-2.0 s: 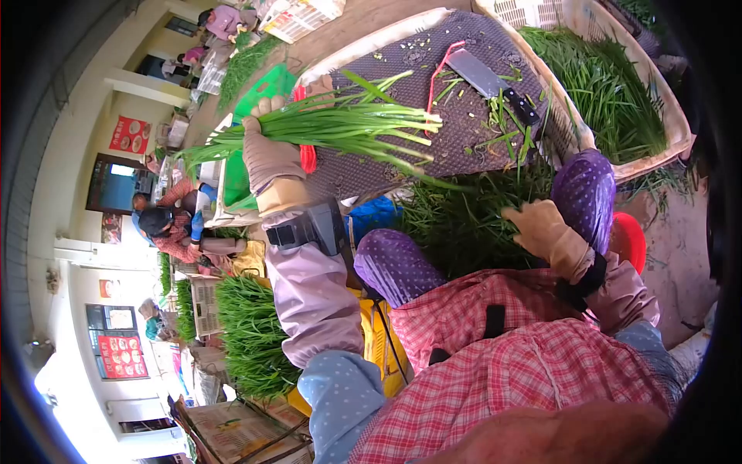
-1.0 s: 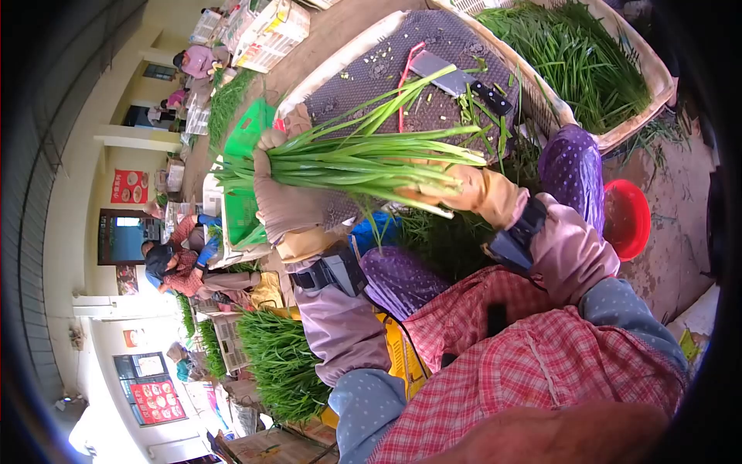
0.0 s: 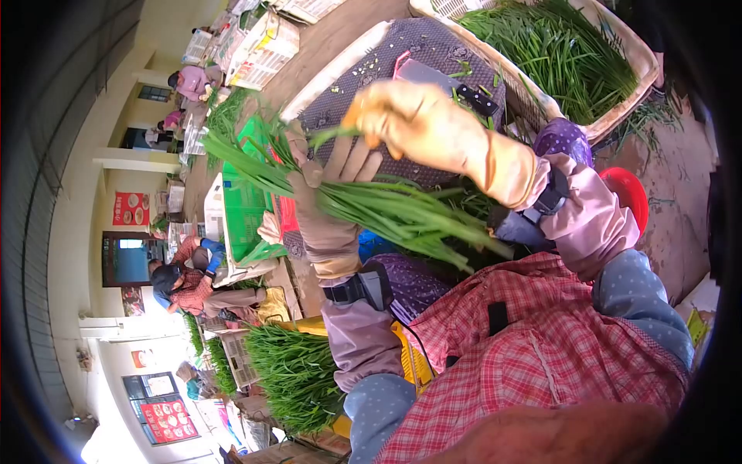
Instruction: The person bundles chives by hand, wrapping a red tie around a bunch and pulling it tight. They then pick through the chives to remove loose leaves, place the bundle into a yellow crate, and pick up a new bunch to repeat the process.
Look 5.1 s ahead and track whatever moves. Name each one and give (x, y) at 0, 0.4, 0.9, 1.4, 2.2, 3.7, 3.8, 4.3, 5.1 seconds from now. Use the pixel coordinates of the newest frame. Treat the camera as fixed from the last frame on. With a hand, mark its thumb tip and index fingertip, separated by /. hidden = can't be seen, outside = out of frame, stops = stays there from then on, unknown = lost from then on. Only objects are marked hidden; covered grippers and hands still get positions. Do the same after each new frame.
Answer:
slim bunch of chives: (348, 200) (330, 227) (306, 247) (273, 189) (485, 202) (413, 254) (411, 259) (405, 263) (411, 251)
left hand: (293, 171)/(315, 164) (246, 199)/(255, 203) (217, 211)/(224, 225) (203, 184)/(221, 167) (415, 200)/(433, 189) (431, 259)/(437, 231) (430, 266)/(435, 237) (416, 263)/(423, 264) (414, 244)/(432, 249)
right hand: (369, 122)/(357, 123) (464, 207)/(446, 194) (406, 211)/(371, 175) (471, 216)/(474, 202) (470, 199)/(462, 207) (467, 134)/(465, 131) (468, 150)/(459, 132) (473, 142)/(484, 133) (430, 181)/(433, 176)

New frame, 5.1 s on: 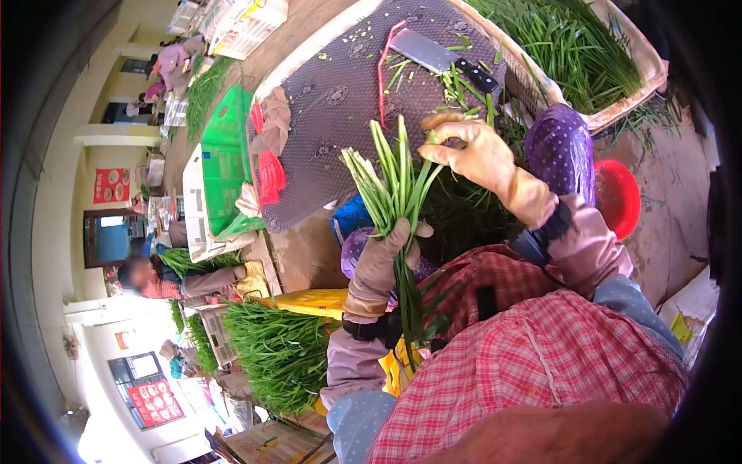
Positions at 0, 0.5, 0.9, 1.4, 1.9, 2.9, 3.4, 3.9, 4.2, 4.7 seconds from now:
slim bunch of chives: (400, 230) (393, 228) (423, 223) (420, 221) (432, 214) (441, 207) (411, 126) (411, 76) (397, 152) (430, 158)
left hand: (404, 222)/(422, 228) (397, 214)/(407, 206) (408, 217)/(420, 193) (410, 215)/(434, 194) (424, 210)/(440, 191) (432, 207)/(442, 187) (401, 122)/(387, 86) (379, 175)/(338, 123) (446, 143)/(376, 96) (451, 161)/(443, 148)
right hand: (425, 155)/(427, 150) (443, 174)/(423, 187) (435, 105)/(410, 116) (395, 164)/(403, 172) (406, 147)/(413, 157) (399, 147)/(386, 144) (336, 105)/(356, 84) (312, 55)/(302, 46) (327, 93)/(311, 93) (408, 53)/(418, 49)

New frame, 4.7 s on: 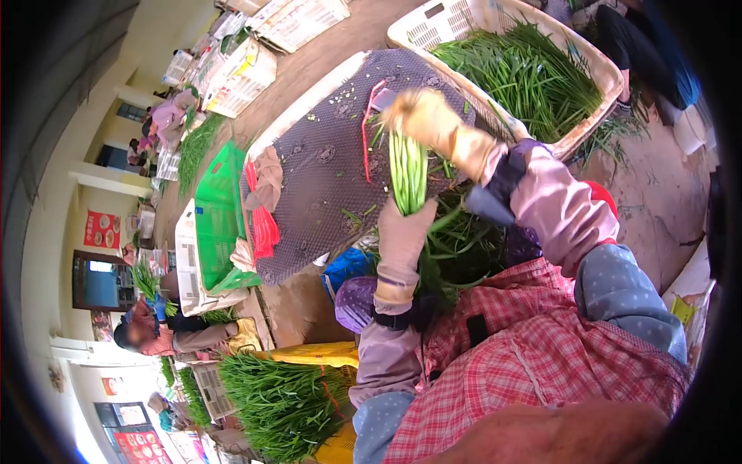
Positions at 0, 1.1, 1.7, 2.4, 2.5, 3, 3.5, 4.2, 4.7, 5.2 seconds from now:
slim bunch of chives: (412, 203) (434, 210) (424, 223) (419, 209) (416, 208) (418, 218) (383, 242) (355, 290) (363, 301) (366, 306)
left hand: (430, 204)/(422, 194) (457, 208)/(449, 198) (438, 222)/(451, 220) (427, 197)/(429, 191) (425, 195)/(429, 183) (428, 208)/(440, 194) (396, 232)/(401, 223) (374, 282)/(378, 265) (378, 294)/(387, 285) (377, 304)/(388, 293)
right hand: (387, 112)/(396, 108) (423, 176)/(396, 151) (421, 112)/(417, 116) (569, 241)/(571, 239) (569, 236)/(569, 235) (566, 154)/(562, 136) (396, 182)/(384, 166) (394, 181)/(388, 178) (379, 198)/(370, 193) (368, 223)/(364, 232)

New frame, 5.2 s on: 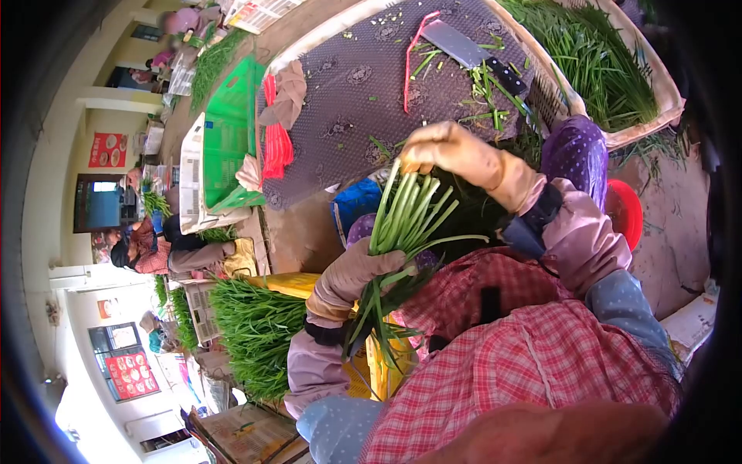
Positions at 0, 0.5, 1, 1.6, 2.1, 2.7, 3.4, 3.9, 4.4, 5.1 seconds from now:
slim bunch of chives: (388, 255) (390, 226) (415, 226) (409, 226) (378, 231) (464, 187) (447, 180) (341, 181) (313, 94) (331, 89)
red tie strip: (408, 55) (408, 55) (408, 55) (408, 55) (408, 55) (408, 55) (408, 55) (409, 52) (367, 79) (357, 81)
left hand: (404, 257)/(413, 243) (404, 220)/(416, 200) (431, 217)/(448, 200) (442, 222)/(441, 224) (406, 223)/(405, 205) (498, 185)/(497, 169) (451, 187)/(465, 151) (354, 169)/(360, 158) (327, 76)/(314, 63) (370, 87)/(341, 53)
right hand: (410, 159)/(401, 168) (456, 126)/(436, 90) (425, 148)/(415, 119) (452, 137)/(434, 118) (472, 183)/(467, 161) (461, 111)/(419, 98) (457, 184)/(409, 170) (401, 90)/(396, 85) (363, 136)/(362, 105) (384, 99)/(376, 83)

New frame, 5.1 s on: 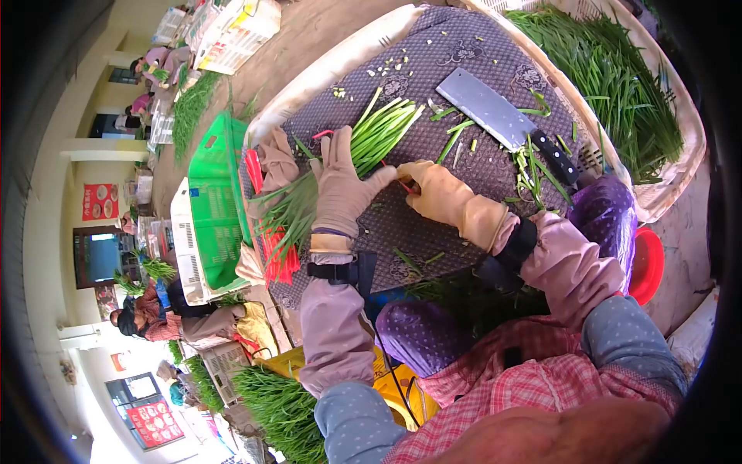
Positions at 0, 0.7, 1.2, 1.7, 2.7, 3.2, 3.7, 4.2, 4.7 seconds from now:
thick bunch of chives: hidden hidden hidden hidden hidden (583, 115) (580, 114) (607, 110) (620, 96)
left hand: (388, 177)/(344, 131) (377, 157)/(362, 140) (440, 200)/(421, 171) (463, 204)/(446, 183) (468, 194)/(439, 176) (471, 194)/(445, 177) (473, 193)/(451, 174) unknown
right hand: (410, 195)/(396, 172) (632, 216)/(625, 195) (633, 250)/(637, 244) (640, 277)/(640, 277) (619, 191)/(617, 187) (598, 175)/(600, 178) (594, 163)/(586, 165) (618, 152)/(601, 151) (640, 137)/(628, 141)

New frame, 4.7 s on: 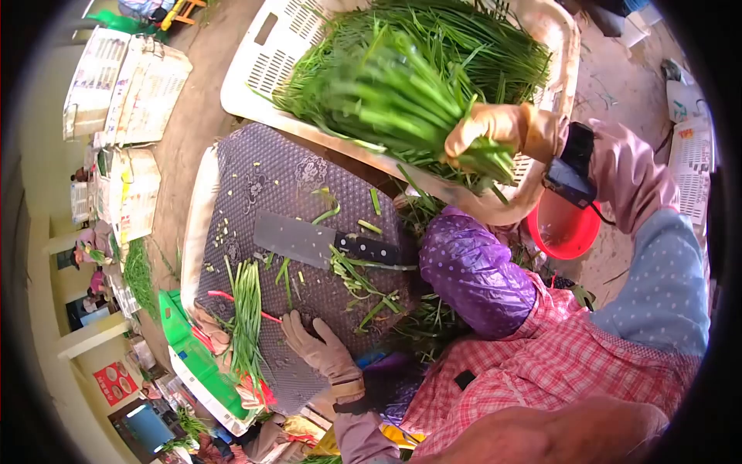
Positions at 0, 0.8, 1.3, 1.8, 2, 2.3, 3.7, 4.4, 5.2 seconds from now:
thick bunch of chives: (406, 110) (339, 348) (350, 374) (360, 349) (308, 382) (191, 413) (243, 398) (245, 424) (237, 415)
left hand: (316, 321)/(295, 315) (377, 374)/(393, 346) (391, 392)/(395, 370) (417, 394)/(410, 372) (383, 431)/(349, 405) (280, 463)/(248, 454) (190, 448)/(188, 425) outside/(201, 462) outside/(186, 457)
right hand: (449, 151)/(442, 160) (405, 382)/(398, 377) (411, 416)/(405, 404) (363, 393)/(333, 360) (313, 446)/(288, 417) outside/(212, 463) (344, 380)/(316, 357) (395, 403)/(380, 378) (405, 362)/(413, 353)

